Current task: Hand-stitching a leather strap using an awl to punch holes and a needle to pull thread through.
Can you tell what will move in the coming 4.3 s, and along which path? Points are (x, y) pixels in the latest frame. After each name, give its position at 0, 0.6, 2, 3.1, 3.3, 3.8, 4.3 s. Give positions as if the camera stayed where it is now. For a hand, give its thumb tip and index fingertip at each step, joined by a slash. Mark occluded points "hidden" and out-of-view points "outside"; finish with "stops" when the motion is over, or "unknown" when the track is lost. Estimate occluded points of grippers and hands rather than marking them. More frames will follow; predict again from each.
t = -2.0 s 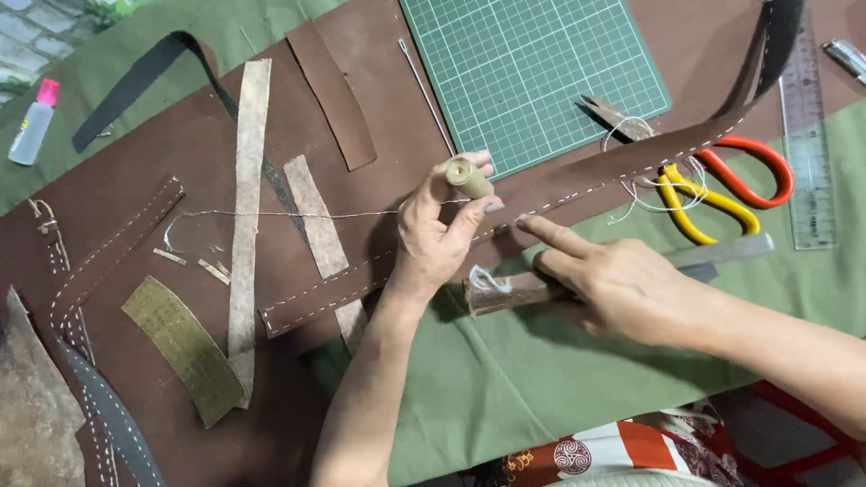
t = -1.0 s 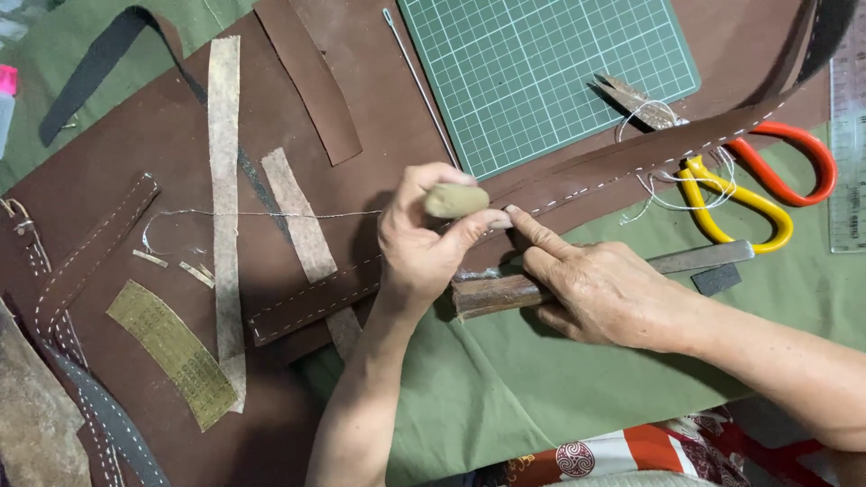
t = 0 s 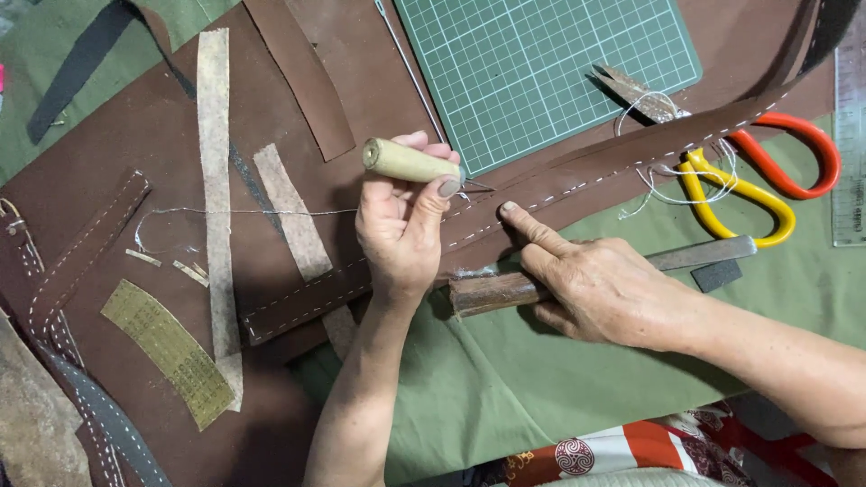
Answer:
wooden-handled awl: (422, 166) (432, 169) hidden (457, 188) (461, 192) (448, 190) (386, 167)
wooden-handled metal blade tool: (514, 289) (516, 291) (439, 211) (526, 271) (525, 269) (529, 267) (532, 270)
left hand: (446, 179)/(423, 144) (458, 182)/(439, 150) (494, 207)/(492, 170) (509, 210)/(454, 186) (508, 203)/(461, 191) (501, 203)/(460, 183) (422, 171)/(393, 149)
right hand: (542, 305)/(546, 273) (544, 305)/(544, 273) (528, 266)/(461, 177) (557, 291)/(565, 263) (548, 288)/(551, 255) (553, 284)/(564, 256) (559, 287)/(565, 257)

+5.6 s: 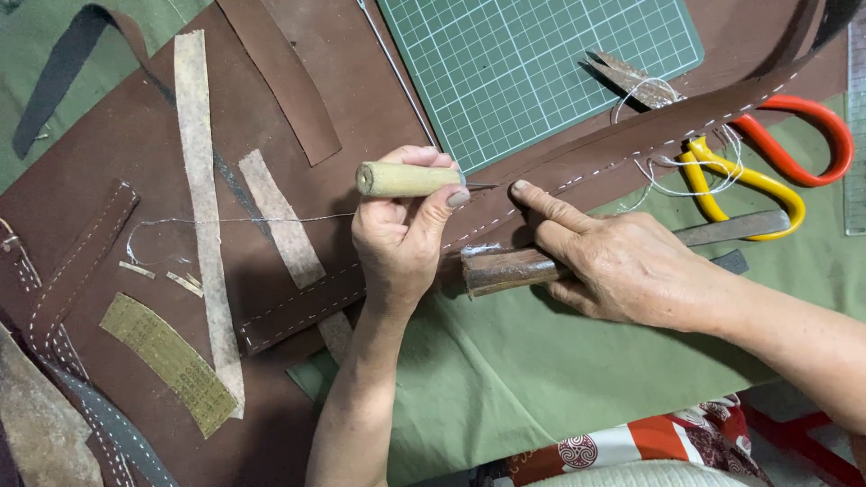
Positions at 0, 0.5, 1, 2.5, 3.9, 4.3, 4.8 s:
wooden-handled awl: (419, 180) (462, 183) hidden (472, 165) (422, 172) (356, 161) (425, 159)
wooden-handled metal blade tool: (528, 266) (537, 308) (449, 197) (533, 279) (528, 273) stops
left hand: (459, 186)/(435, 160) (506, 195)/(474, 162) (485, 200)/(475, 167) (508, 187)/(476, 165) (466, 177)/(426, 163) (378, 171)/(345, 129) (448, 174)/(428, 136)
right hand: (556, 285)/(563, 253) (556, 337)/(518, 277) (537, 229)/(477, 153) (568, 292)/(562, 262) (561, 294)/(548, 256) stops

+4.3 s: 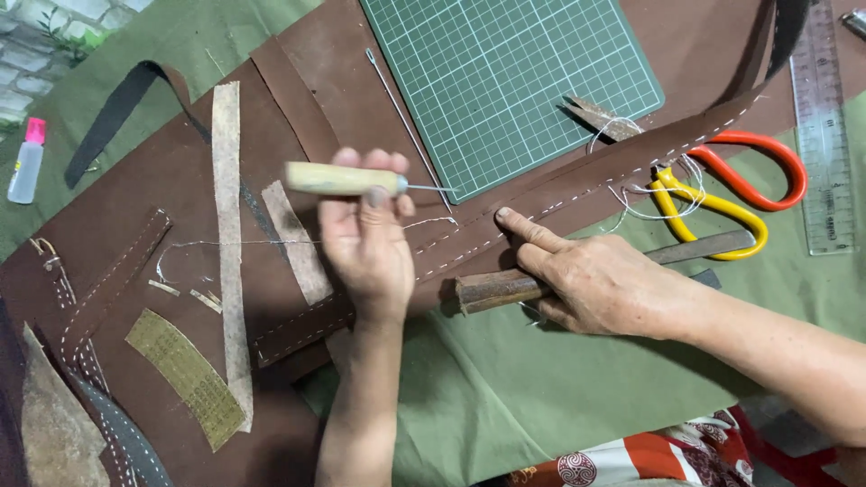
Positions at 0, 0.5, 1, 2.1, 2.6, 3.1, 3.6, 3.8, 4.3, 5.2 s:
wooden-handled awl: (360, 181) (419, 179) (427, 182) (472, 189) (477, 192) (481, 194) (486, 197) (490, 190) (455, 197) (418, 174)
wooden-handled metal blade tool: (514, 287) (515, 285) (516, 285) (480, 330) (438, 215) (444, 211) (543, 291) (524, 285) (519, 283) (516, 284)
left hand: (379, 190)/(351, 155) (438, 192)/(422, 161) (446, 193)/(433, 161) (489, 221)/(466, 182) (491, 222)/(474, 229) (475, 217)/(479, 205) (501, 217)/(490, 173) (507, 210)/(487, 177) (502, 205)/(461, 168) (437, 182)/(417, 150)
right hand: (547, 304)/(536, 271) (546, 299)/(537, 268) (548, 298)/(544, 271) (556, 364)/(488, 295) (531, 263)/(480, 174) (502, 252)/(459, 170) (585, 308)/(582, 281) (556, 303)/(550, 271) stops

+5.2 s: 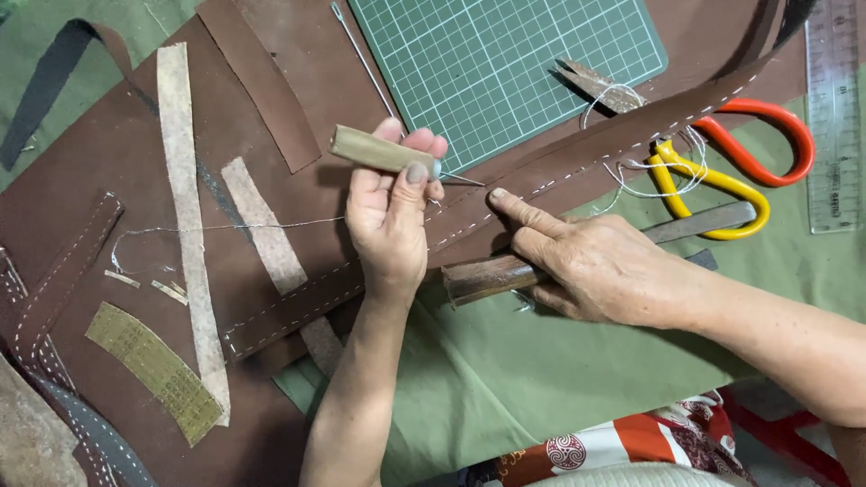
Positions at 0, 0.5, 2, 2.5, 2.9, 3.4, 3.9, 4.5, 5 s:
wooden-handled awl: (396, 157) (412, 168) (437, 204) (413, 201) (437, 207) (310, 289) (419, 188) (432, 190) (434, 190)
left hand: (417, 166)/(394, 129) (446, 181)/(406, 122) (484, 209)/(445, 176) (459, 202)/(409, 182) (465, 216)/(455, 163) (426, 293)/(368, 226) (448, 197)/(422, 147) (463, 198)/(442, 154) (463, 198)/(450, 163)
right hand: (544, 289)/(541, 259) (550, 293)/(515, 248) (532, 294)/(522, 253) (530, 295)/(525, 256) (535, 296)/(517, 256) (529, 296)/(515, 253) (528, 296)/(532, 265) (525, 297)/(528, 264) (525, 296)/(525, 261)

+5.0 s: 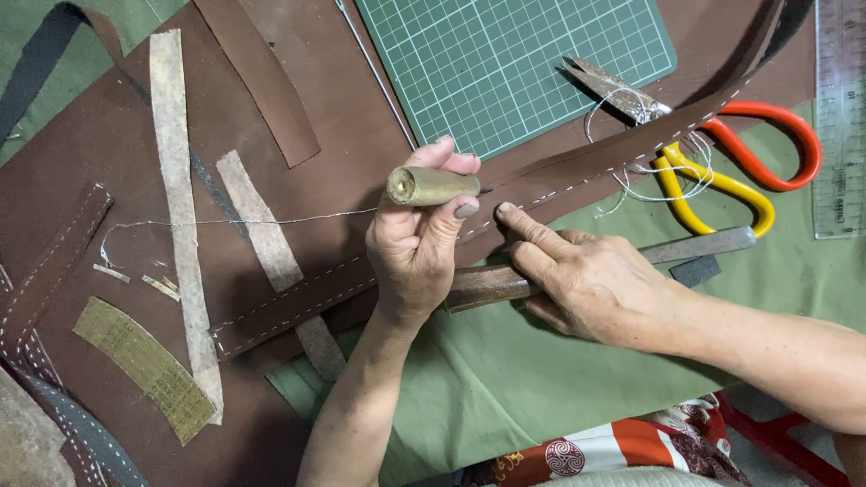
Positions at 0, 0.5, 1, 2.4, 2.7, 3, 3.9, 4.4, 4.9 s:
wooden-handled awl: (437, 187) (448, 190) (475, 179) (480, 183) (468, 185) (475, 156) (448, 181) (448, 188) (453, 188)
wooden-handled metal blade tool: (503, 283) (504, 282) (454, 371) (525, 275) stops
left hand: (468, 196)/(455, 159) (482, 201)/(463, 158) (490, 205)/(485, 158) (505, 209)/(486, 166) (520, 196)/(461, 186) (501, 188)/(469, 141) (495, 186)/(460, 154) (498, 187)/(470, 167) (504, 192)/(467, 155)
right hand: (526, 295)/(527, 261) (525, 296)/(530, 265) (542, 400)/(478, 333) (553, 296)/(557, 264) (549, 289)/(555, 260) stops

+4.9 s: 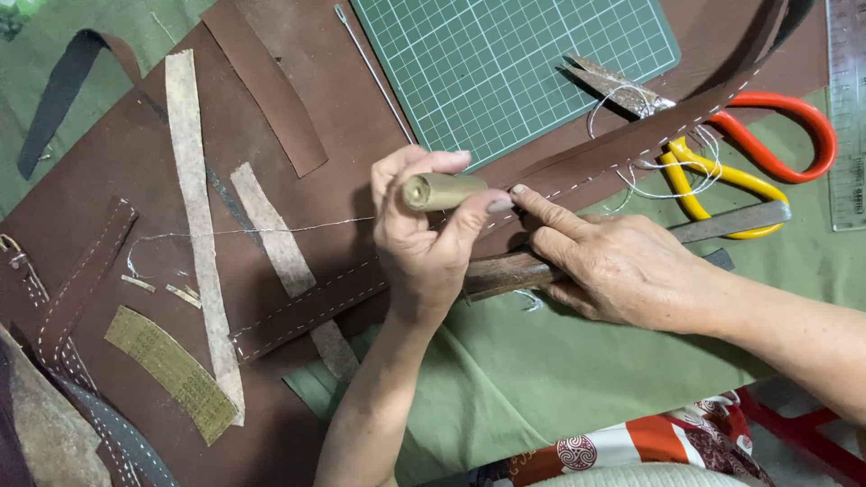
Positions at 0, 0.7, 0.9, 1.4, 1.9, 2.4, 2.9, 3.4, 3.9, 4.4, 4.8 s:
wooden-handled awl: (448, 191) (444, 163) (448, 158) (378, 164) (438, 182) (440, 182) (445, 183) (450, 184) (494, 184) hidden hidden
wooden-handled metal blade tool: (521, 271) (522, 271) (523, 271) (522, 270) (524, 275) (525, 274) (525, 275) (526, 274) (529, 272) (470, 246) (515, 249)
left hand: (498, 193)/(460, 159) (470, 180)/(423, 125) (465, 180)/(438, 118) (403, 165)/(362, 127) (470, 191)/(435, 141) (473, 191)/(439, 142) (478, 191)/(442, 142) (483, 191)/(448, 142) (523, 196)/(493, 141) (522, 165)/(531, 126) (508, 200)/(512, 175)
right hand: (552, 282)/(560, 254) (553, 285)/(553, 253) (554, 285)/(556, 252) (554, 284)/(555, 249) (546, 285)/(551, 254) (547, 285)/(547, 251) (548, 286)/(545, 249) (547, 284)/(546, 251) (551, 294)/(544, 253) (603, 369)/(616, 195) (578, 337)/(524, 165)

